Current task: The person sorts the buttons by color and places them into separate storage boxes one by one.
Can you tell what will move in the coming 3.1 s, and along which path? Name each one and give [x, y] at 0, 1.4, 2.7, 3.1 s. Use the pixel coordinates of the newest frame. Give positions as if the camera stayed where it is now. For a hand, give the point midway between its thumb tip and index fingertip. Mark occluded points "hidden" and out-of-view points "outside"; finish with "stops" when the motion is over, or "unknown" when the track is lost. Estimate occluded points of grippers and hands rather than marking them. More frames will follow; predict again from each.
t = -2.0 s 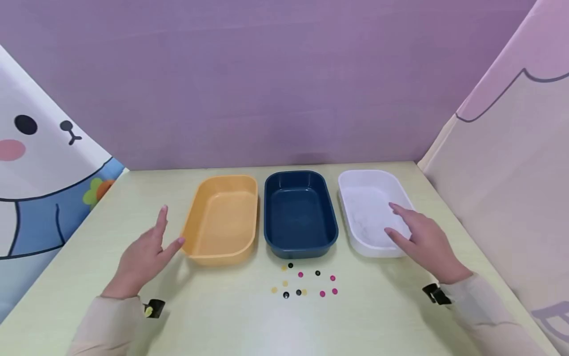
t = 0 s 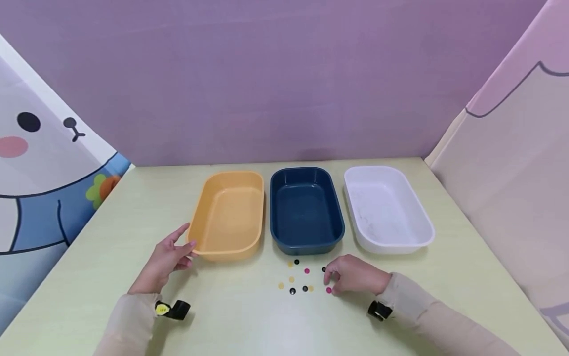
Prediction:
pink button: [329, 290] [328, 286] [280, 235] [263, 228]
right hand: [329, 292] [328, 290] [279, 237] [262, 228]

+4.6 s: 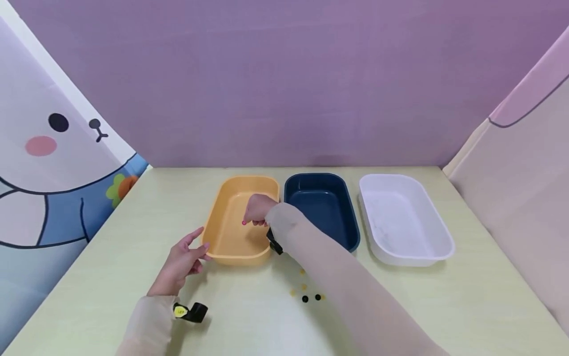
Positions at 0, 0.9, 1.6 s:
pink button: [244, 223] [239, 225] [244, 235]

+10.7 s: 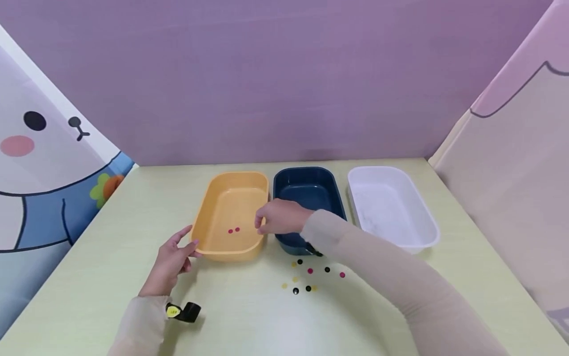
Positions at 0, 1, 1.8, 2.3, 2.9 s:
right hand: [255, 233] [323, 257] [338, 277] stops

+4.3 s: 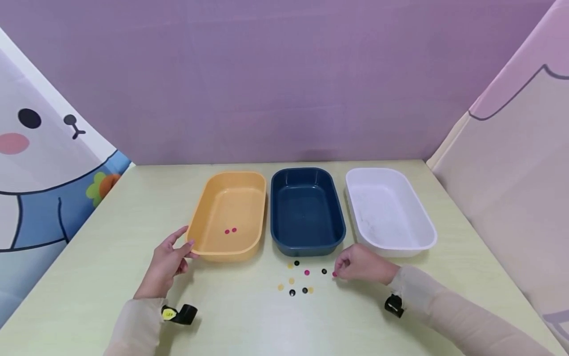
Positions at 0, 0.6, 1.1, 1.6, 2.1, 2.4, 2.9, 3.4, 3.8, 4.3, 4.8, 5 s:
pink button: [334, 275] [319, 266] [301, 257] [286, 248] [275, 241] [272, 239] [262, 237] [253, 236] [242, 235] [240, 234] [228, 231] [227, 230]
right hand: [337, 276] [321, 268] [304, 259] [288, 251] [276, 243] [273, 240] [262, 239] [252, 238] [243, 237] [240, 235] [230, 233] [228, 232]

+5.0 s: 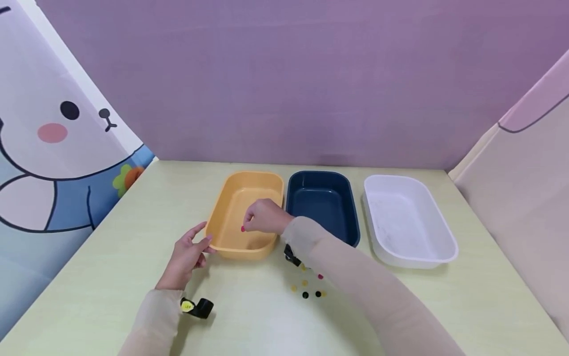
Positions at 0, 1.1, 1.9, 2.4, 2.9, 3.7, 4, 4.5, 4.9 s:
pink button: [243, 227] [237, 215] [237, 222] [238, 221] [242, 235] stops
right hand: [244, 230] [241, 217] [239, 218] [240, 219] [249, 218] [297, 231] [316, 235] [329, 254] [327, 273]

